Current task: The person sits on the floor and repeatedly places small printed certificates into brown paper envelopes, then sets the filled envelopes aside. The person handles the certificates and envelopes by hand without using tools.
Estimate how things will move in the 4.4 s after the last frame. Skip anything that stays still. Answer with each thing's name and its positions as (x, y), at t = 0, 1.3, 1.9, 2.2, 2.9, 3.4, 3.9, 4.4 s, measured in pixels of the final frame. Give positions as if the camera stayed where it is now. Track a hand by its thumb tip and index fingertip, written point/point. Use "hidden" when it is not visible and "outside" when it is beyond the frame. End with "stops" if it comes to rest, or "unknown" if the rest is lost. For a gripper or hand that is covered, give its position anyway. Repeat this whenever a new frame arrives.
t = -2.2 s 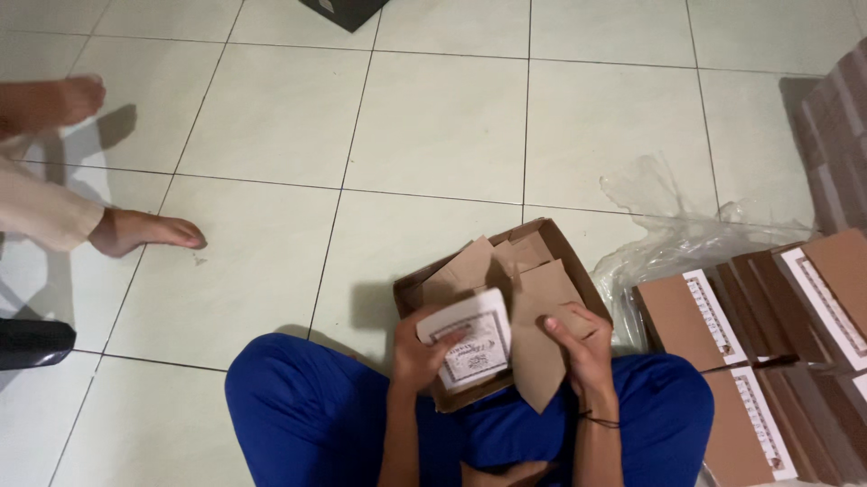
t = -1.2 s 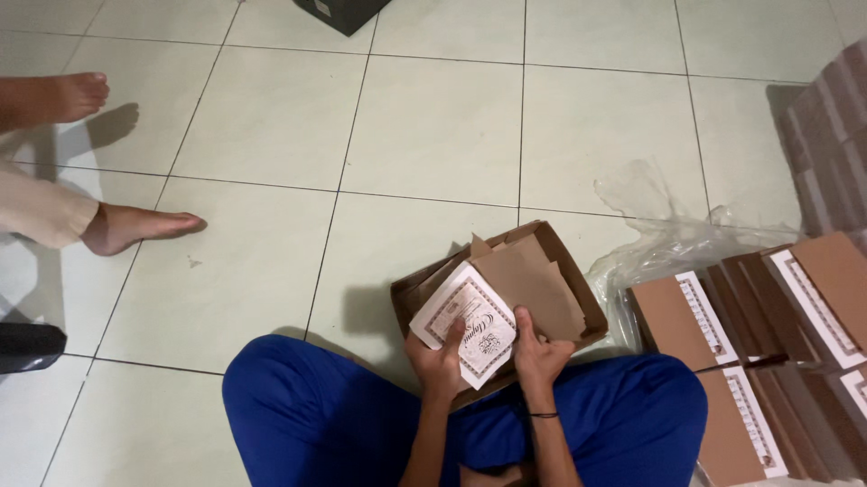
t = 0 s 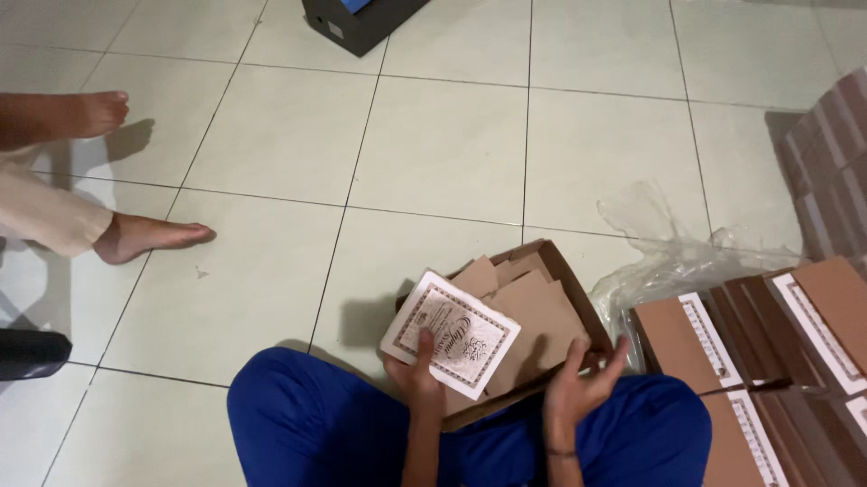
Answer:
white printed booklet: (451, 333) outside outside outside outside hidden hidden hidden
white printed booklet: (748, 438) (748, 438) (748, 438) (748, 438) (757, 451) (662, 443) (433, 318) (452, 327)
brown paper cover: (727, 444) (727, 444) (727, 444) (727, 444) (734, 430) (698, 475) (453, 311) (499, 322)
left hand: (425, 332)/(403, 326) outside outside outside (609, 435)/(617, 430) (537, 392)/(579, 420) (430, 306)/(431, 317) (437, 317)/(437, 310)
right hand: (575, 342)/(615, 335) outside outside (706, 459)/(739, 437) (709, 443)/(743, 437) outside/(669, 473) (444, 345)/(464, 287) (507, 342)/(504, 347)

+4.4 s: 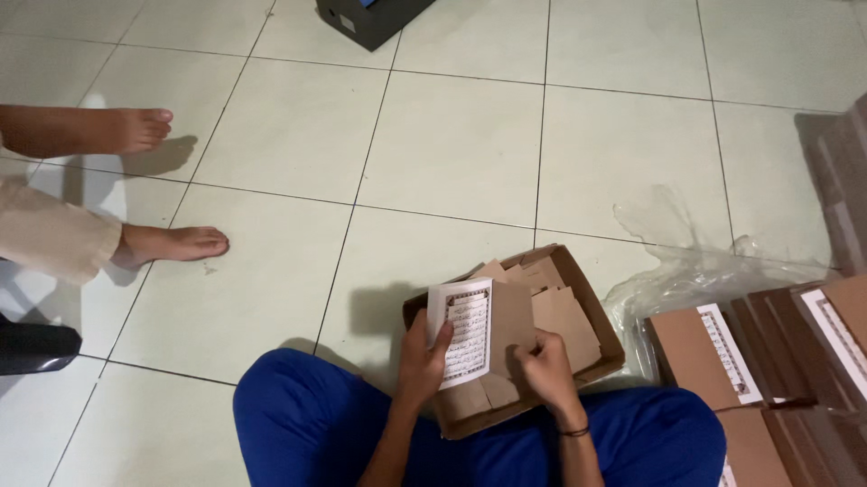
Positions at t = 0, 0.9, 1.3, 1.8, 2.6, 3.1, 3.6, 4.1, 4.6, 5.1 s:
white printed booklet: (462, 333) (454, 339) (475, 348) (472, 343) (435, 330) (471, 337) (469, 342) (465, 342) (472, 348) (456, 348)
brown paper cover: (511, 329) (524, 337) (517, 372) (514, 357) (496, 326) (520, 359) (527, 357) (522, 360) (532, 371) (526, 366)
left hand: (447, 324)/(447, 315) (450, 332)/(437, 313) (470, 347)/(457, 318) (466, 343)/(449, 308) (431, 320)/(416, 306) (465, 339)/(449, 324) (464, 338)/(449, 325) (462, 339)/(445, 330) (468, 345)/(454, 327) (453, 341)/(434, 316)
right hand: (518, 349)/(515, 354) (508, 338)/(512, 324) (502, 332)/(519, 312) (517, 321)/(516, 329) (499, 346)/(519, 351) (489, 336)/(504, 329) (505, 330)/(516, 332) (504, 333)/(516, 331) (510, 327)/(522, 330) (524, 325)/(520, 317)

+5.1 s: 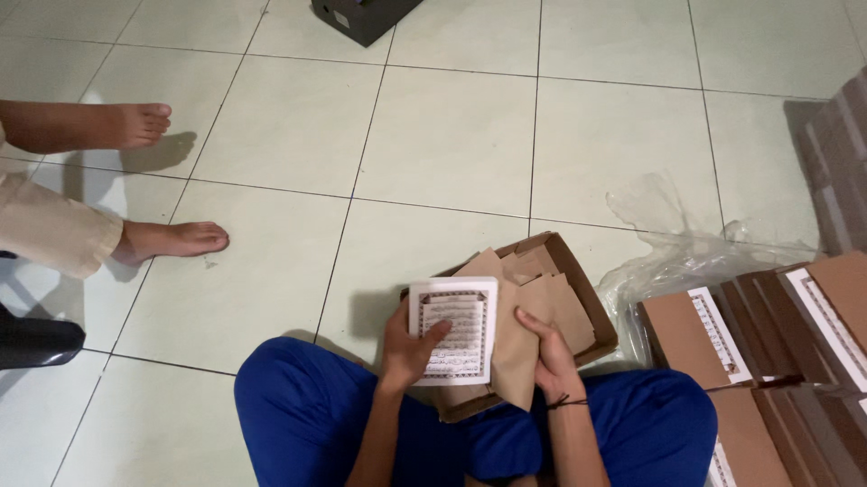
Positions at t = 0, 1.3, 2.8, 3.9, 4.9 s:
white printed booklet: (452, 330) (430, 316) (467, 351) (470, 341) (473, 336)
brown paper cover: (518, 341) (493, 275) (542, 325) (512, 341) (526, 338)
left hand: (450, 324)/(431, 301) (425, 314)/(408, 303) (465, 340)/(460, 329) (471, 339)/(456, 317) (472, 339)/(456, 328)
right hand: (519, 308)/(515, 301) (493, 316)/(516, 352) (561, 351)/(534, 335) (493, 332)/(518, 335) (513, 309)/(515, 307)

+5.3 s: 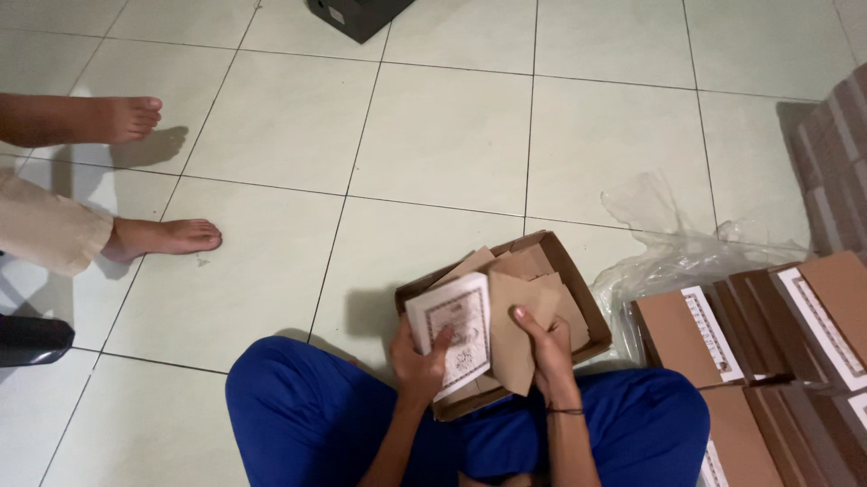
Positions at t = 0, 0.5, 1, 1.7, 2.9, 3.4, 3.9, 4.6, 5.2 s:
white printed booklet: (451, 334) (424, 322) (432, 325) (440, 330) (451, 333) (441, 330) (456, 331) outside outside
brown paper cover: (520, 327) (477, 287) (492, 290) (502, 294) (527, 298) (565, 288) (542, 342) stops
left hand: (447, 327)/(432, 320) (417, 317)/(400, 311) (421, 315)/(408, 306) (430, 321)/(416, 308) (441, 333)/(423, 321) (424, 329)/(406, 313) (434, 331)/(418, 316) outside/(708, 478) (629, 456)/(631, 450)
right hand: (515, 312)/(519, 305) (474, 321)/(481, 325) (490, 320)/(492, 324) (481, 315)/(505, 325) (504, 310)/(520, 309) (562, 302)/(583, 297) (507, 380)/(562, 371) outside outside

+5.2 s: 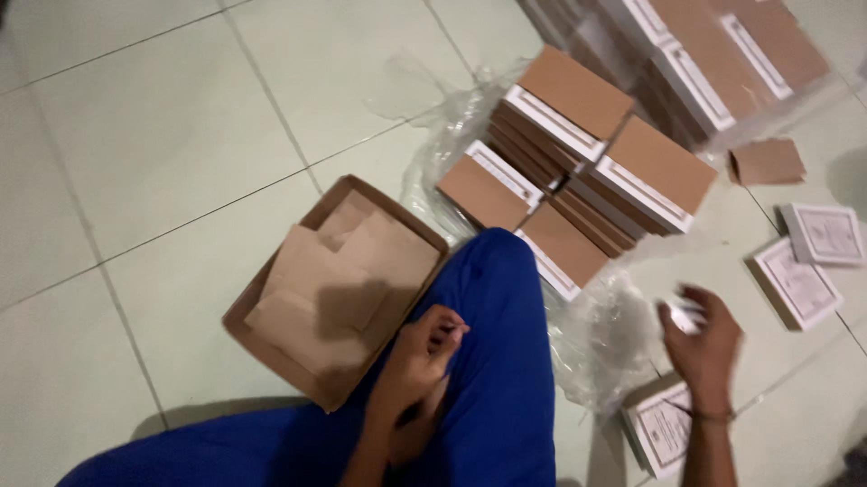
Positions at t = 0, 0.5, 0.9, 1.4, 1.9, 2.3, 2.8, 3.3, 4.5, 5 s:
white printed booklet: (501, 176) (500, 171) (414, 209) (251, 301) (284, 305) (285, 299) (299, 301) (302, 302) (264, 302) (263, 310)
brown paper cover: (482, 195) (469, 186) (433, 202) (260, 278) (329, 259) (336, 256) (345, 247) (347, 264) (307, 235) (298, 237)
left hand: (460, 332)/(461, 325) (317, 298)/(319, 296) (254, 282)/(284, 286) (220, 289)/(230, 306) (252, 289)/(252, 280) (259, 289)/(241, 289) (294, 280)/(234, 286) (295, 280)/(235, 285) (246, 288)/(211, 301) (230, 304)/(204, 316)
right hand: (651, 309)/(682, 289) (442, 197)/(462, 179) (399, 220)/(395, 220) (305, 291)/(251, 277) (325, 258)/(340, 259) (303, 250)/(310, 258) (319, 245)/(328, 243) (296, 259)/(317, 250) (297, 278)/(318, 275) (296, 269)/(301, 268)

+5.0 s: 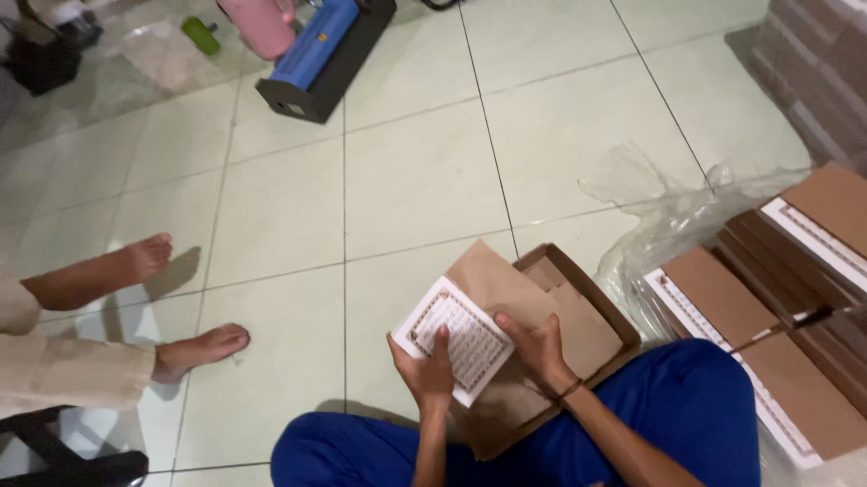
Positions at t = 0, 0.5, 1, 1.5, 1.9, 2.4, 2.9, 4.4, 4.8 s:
white printed booklet: (454, 340) (461, 355) (464, 357) (479, 366) (469, 369) (474, 393) (468, 384) (450, 360) (463, 344)
brown paper cover: (499, 287) (490, 294) (500, 300) (530, 323) (531, 334) (540, 366) (539, 354) (473, 306) (498, 301)
left hand: (443, 327)/(418, 329) (455, 347)/(417, 347) (456, 351)/(418, 342) (478, 358)/(441, 338) (469, 359)/(441, 340) (467, 387)/(441, 353) (467, 381)/(441, 357) (448, 348)/(438, 339) (461, 347)/(454, 334)
right hand: (498, 315)/(499, 315) (487, 323)/(533, 318) (501, 317)/(513, 311) (514, 338)/(512, 310) (509, 336)/(508, 320) (538, 361)/(514, 330) (539, 342)/(528, 312) (510, 332)/(508, 313) (477, 373)/(487, 311)

